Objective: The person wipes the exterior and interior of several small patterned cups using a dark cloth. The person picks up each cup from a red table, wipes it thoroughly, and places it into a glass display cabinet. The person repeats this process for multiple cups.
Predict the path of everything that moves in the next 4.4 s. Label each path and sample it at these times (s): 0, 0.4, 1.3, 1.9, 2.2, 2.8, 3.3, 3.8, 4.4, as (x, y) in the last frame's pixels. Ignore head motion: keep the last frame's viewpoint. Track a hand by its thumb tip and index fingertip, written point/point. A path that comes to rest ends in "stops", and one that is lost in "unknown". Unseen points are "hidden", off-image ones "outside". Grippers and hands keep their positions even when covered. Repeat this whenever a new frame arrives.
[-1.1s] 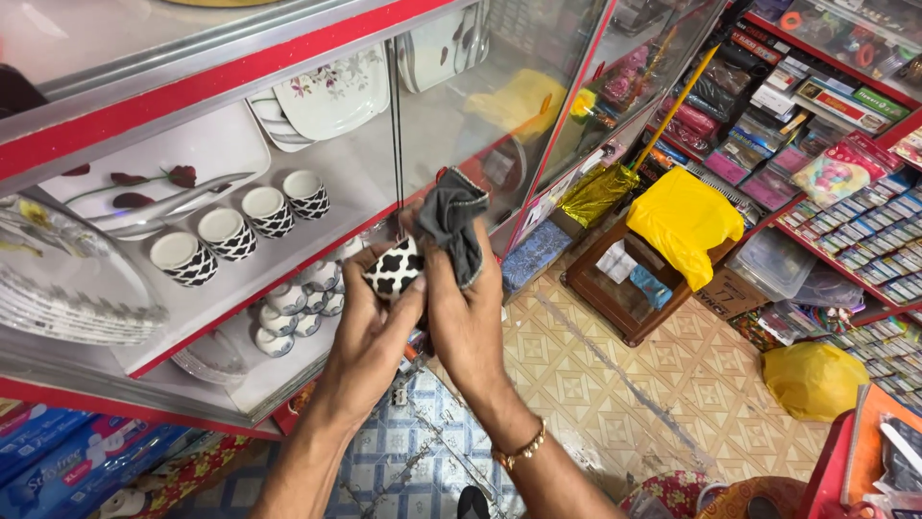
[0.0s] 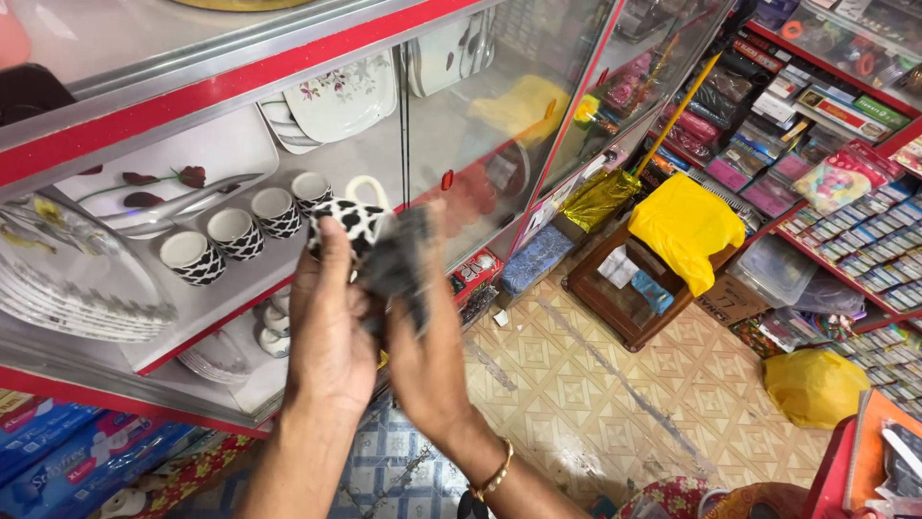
black-and-white patterned cup: (350, 226) (347, 240) (296, 338) (350, 323) (332, 250) (361, 172) (359, 176) (349, 176) (349, 176)
dark grey cloth: (399, 264) (458, 279) (309, 337) (380, 327) (399, 252) (363, 231) (361, 237) (355, 229) (355, 221)
left hand: (334, 233)/(367, 226) (390, 267)/(311, 220) (286, 275)/(323, 309) (335, 283)/(368, 288) (351, 250)/(329, 229) (367, 202)/(365, 152) (367, 207)/(358, 159) (337, 221)/(318, 163) (337, 216)/(313, 180)
right hand: (406, 279)/(400, 249) (441, 296)/(440, 280) (307, 385)/(305, 372) (372, 357)/(373, 348) (410, 271)/(409, 261) (369, 246)/(379, 215) (363, 254)/(386, 190) (361, 244)/(368, 170) (373, 239)/(359, 168)

